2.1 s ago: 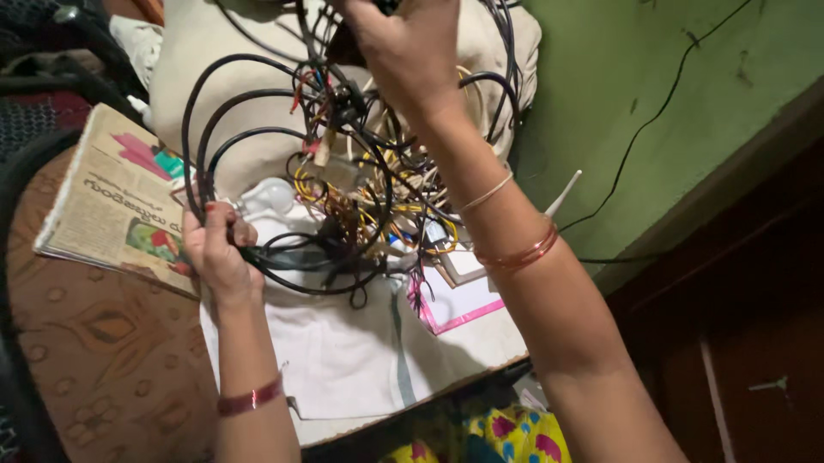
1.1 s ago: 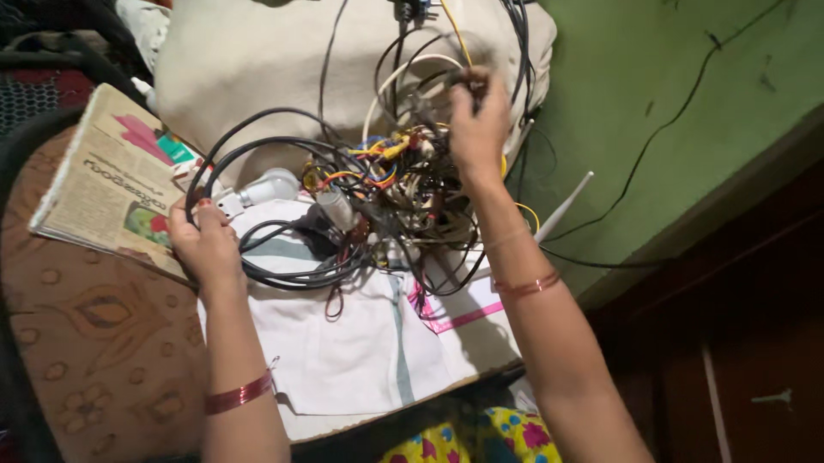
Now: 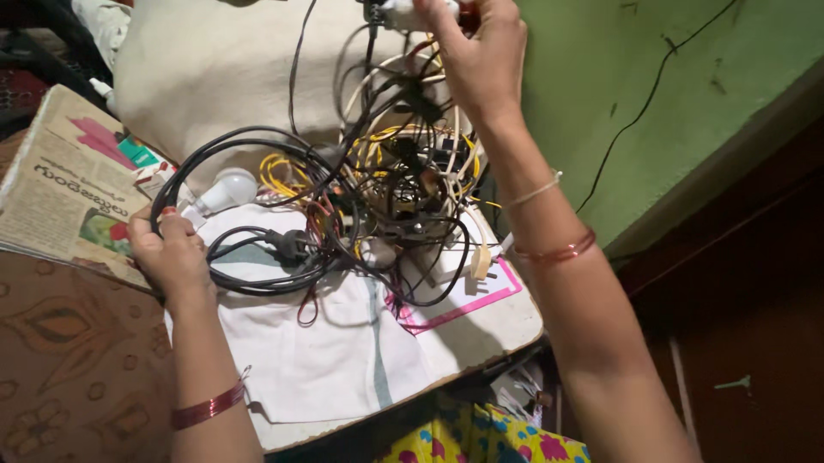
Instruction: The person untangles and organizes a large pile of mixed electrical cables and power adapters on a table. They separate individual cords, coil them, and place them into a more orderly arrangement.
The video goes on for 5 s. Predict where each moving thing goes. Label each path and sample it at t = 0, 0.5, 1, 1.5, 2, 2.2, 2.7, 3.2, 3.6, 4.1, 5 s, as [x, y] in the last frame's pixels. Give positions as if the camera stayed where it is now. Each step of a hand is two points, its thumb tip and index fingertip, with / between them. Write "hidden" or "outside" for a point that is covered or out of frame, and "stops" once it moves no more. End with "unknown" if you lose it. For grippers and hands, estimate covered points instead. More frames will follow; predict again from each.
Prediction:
thick black power cord: [251, 212] [246, 218] [234, 210] [178, 170] [200, 124] [218, 148] [235, 255] [252, 250] [254, 251] [292, 273] [189, 277]
tangled bundle of thin black cables: [406, 161] [378, 214] [351, 213] [344, 205] [400, 129] [386, 120] [322, 148] [290, 168] [295, 170] [324, 147] [240, 233]
left hand: [175, 214]/[165, 207] [165, 214]/[158, 208] [148, 212]/[146, 197] [64, 159]/[64, 139] [43, 142]/[43, 130] [106, 156]/[83, 115] [337, 160]/[319, 122] [173, 22]/[190, 24] [58, 23]/[100, 48] [304, 231]/[193, 69] [226, 241]/[207, 217]
right hand: [414, 22]/[422, 19] [369, 172]/[366, 145] [303, 227]/[291, 197] [344, 211]/[352, 173] [497, 5]/[476, 2] outside outside [346, 151]/[332, 113] [368, 141]/[369, 141] [350, 32]/[334, 62] [290, 266]/[288, 211]

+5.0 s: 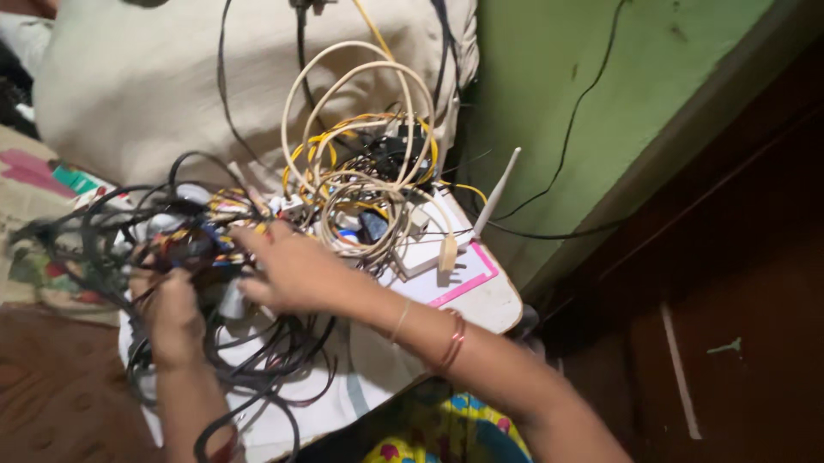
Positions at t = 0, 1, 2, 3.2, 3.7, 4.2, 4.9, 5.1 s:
thick black power cord: [148, 309] [164, 285] [167, 291] stops
tangled bundle of thin black cables: [193, 257] [243, 272] [247, 269] [254, 288] stops
cream power cord: [360, 154] [360, 154] [355, 139] [218, 202] [206, 212] [210, 217] [171, 230] [201, 229]
coiled yellow cable: [371, 152] [371, 152] [371, 152] [371, 152] [371, 152] [331, 155] [291, 169] [293, 151]
black power adapter: [406, 148] [406, 148] [406, 148] [406, 148] [406, 148] [393, 146] [302, 200] [307, 183]
left hand: [184, 265]/[159, 242] [245, 243]/[262, 230] [286, 232]/[289, 208] [279, 228]/[208, 182] [217, 237]/[262, 237] [222, 226]/[258, 243] [227, 204]/[214, 172] [259, 207]/[250, 194]
right hand: [246, 289]/[237, 229] [281, 291]/[278, 275] [300, 254]/[281, 221] [270, 228]/[273, 168] [277, 282]/[275, 251] [384, 166]/[399, 122] [260, 273]/[256, 251] [285, 166]/[299, 156]

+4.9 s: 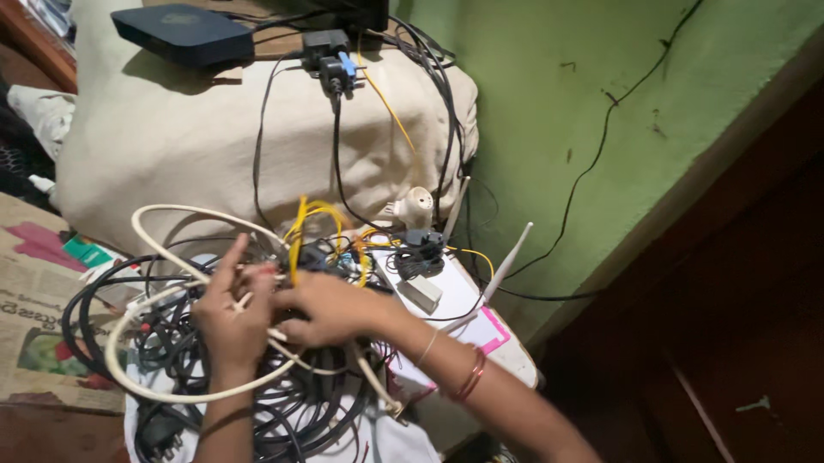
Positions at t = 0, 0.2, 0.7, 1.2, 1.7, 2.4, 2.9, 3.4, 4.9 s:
cream power cord: [219, 302] [241, 298] [246, 303] [246, 302] [248, 301] [251, 299] [250, 300] [250, 295] [240, 302]
coiled yellow cable: [322, 238] [332, 222] stops
black power adapter: [322, 264] [329, 248] [339, 243] stops
black and blue multi-plug adapter: [331, 60] [331, 60] [320, 49] [295, 2] [299, 23] [298, 24] [294, 21] [304, 38] [304, 38]
left hand: [262, 273]/[246, 241] [283, 273]/[275, 260] [279, 276]/[277, 274] [282, 275]/[277, 272] [282, 276]/[278, 274] [283, 274]/[279, 273] [285, 276]/[281, 275] [289, 278]/[283, 276] [280, 276]/[280, 273]
right hand: [283, 338]/[278, 316] [316, 235]/[324, 224] [331, 69]/[336, 69] [318, 24]/[323, 23] [325, 51]/[331, 47] [323, 52]/[330, 53] [294, 44]/[308, 32] [185, 65]/[206, 14] [407, 257]/[409, 236]

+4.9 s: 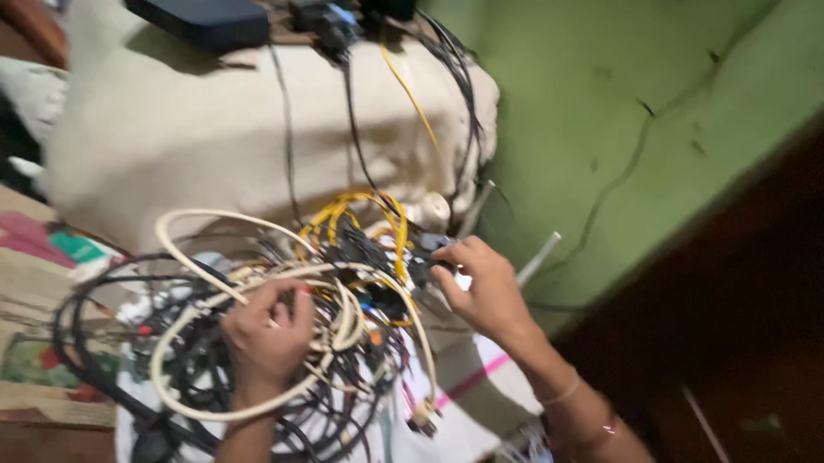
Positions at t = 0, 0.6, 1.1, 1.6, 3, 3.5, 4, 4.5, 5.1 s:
cream power cord: [257, 315] [279, 337] [258, 353] [226, 350] [211, 358] [209, 347] [247, 339] stops
coiled yellow cable: [358, 231] [358, 231] [349, 258] [305, 261] [300, 258] [297, 256] [323, 251] stops
black two-pin charger: [431, 247] [431, 247] [431, 247] [442, 247] [384, 235] [347, 249] stops
small white adapter with bundled black cord: [433, 305] [433, 305] [433, 305] [433, 305] [297, 311] [275, 309] [321, 319] [313, 319] [313, 319]
left hand: [301, 289]/[300, 286] [300, 426]/[304, 389] [365, 314]/[347, 289] [296, 297]/[290, 297] [294, 297]/[282, 305] [279, 302]/[281, 296] [339, 311]/[340, 309] [414, 349]/[424, 317] [414, 349]/[410, 334]
right hand: [431, 274]/[433, 253] [406, 322]/[403, 288] [405, 341]/[385, 317] [445, 285]/[446, 265] [390, 272]/[397, 253] [420, 321]/[441, 276] [439, 352]/[475, 308] [439, 357]/[482, 308] [438, 358]/[476, 306]

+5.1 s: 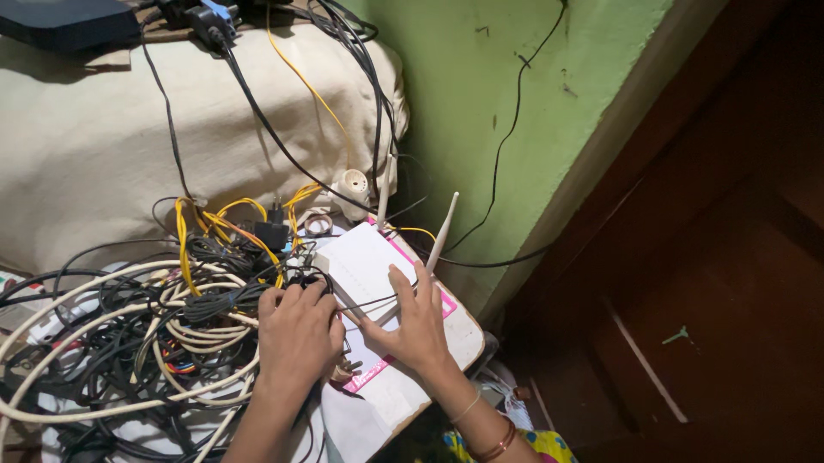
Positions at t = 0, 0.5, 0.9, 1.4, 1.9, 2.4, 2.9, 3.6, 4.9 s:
tangled bundle of thin black cables: [161, 367] [161, 367] [171, 369] [175, 370] [184, 362] [182, 367] [179, 364] [178, 370] [166, 358]
cream power cord: [148, 341] [148, 341] [146, 344] [145, 352] [153, 346] [152, 350] [131, 353] [127, 360] [122, 371]
small white adapter with bundled black cord: [219, 306] [219, 306] [219, 306] [229, 304] [238, 315] [244, 317] [231, 320] [197, 284] [189, 282]
left hand: [336, 318]/[331, 305] [331, 315]/[332, 303] [155, 296]/[126, 283] [192, 300]/[123, 294] [157, 291]/[145, 317] [155, 292]/[146, 312] [102, 293]/[104, 298] [205, 309]/[151, 283] [194, 300]/[160, 256]
right hand: [366, 324]/[395, 269] [364, 323]/[394, 273] [344, 325]/[375, 267] [245, 342]/[250, 287] [254, 336]/[262, 294] [279, 313]/[262, 281] [256, 328]/[251, 299] [216, 192]/[211, 215] [208, 299]/[214, 233]

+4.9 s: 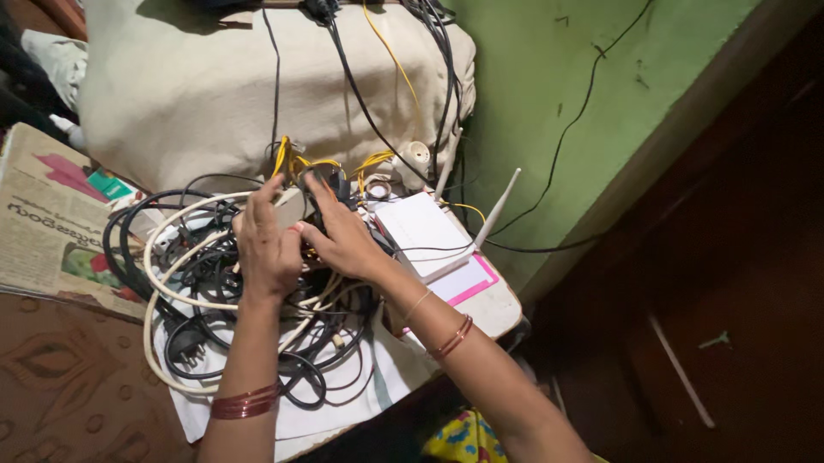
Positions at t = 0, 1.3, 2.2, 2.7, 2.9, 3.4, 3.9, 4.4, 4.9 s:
tangled bundle of thin black cables: [257, 277] [257, 277] [257, 277] [257, 277] [257, 277] [257, 277] [257, 277] [257, 277] [241, 269]
cream power cord: [232, 268] [238, 266] [238, 266] [238, 266] [238, 266] [238, 266] [238, 266] [238, 266] [199, 268]
coiled yellow cable: [303, 167] [303, 167] [303, 167] [303, 167] [303, 167] [303, 167] [303, 167] [303, 167] [279, 186]
small white adapter with bundled black cord: [291, 207] [304, 216] [306, 208] [306, 199] [374, 169] [374, 197] [369, 194] [371, 208] [371, 208]
left hand: [292, 223]/[276, 180] [303, 224]/[304, 191] [299, 224]/[298, 185] [283, 222]/[277, 185] [286, 224]/[266, 188] [286, 222]/[264, 186] [284, 224]/[261, 186] [279, 229]/[255, 185] [298, 218]/[228, 175]
right hand: [300, 226]/[313, 172] [313, 218]/[309, 201] [307, 224]/[307, 204] [321, 217]/[317, 196] [379, 194]/[381, 174] [384, 210]/[383, 192] [373, 214]/[372, 180] [368, 257]/[376, 234] [323, 238]/[309, 227]

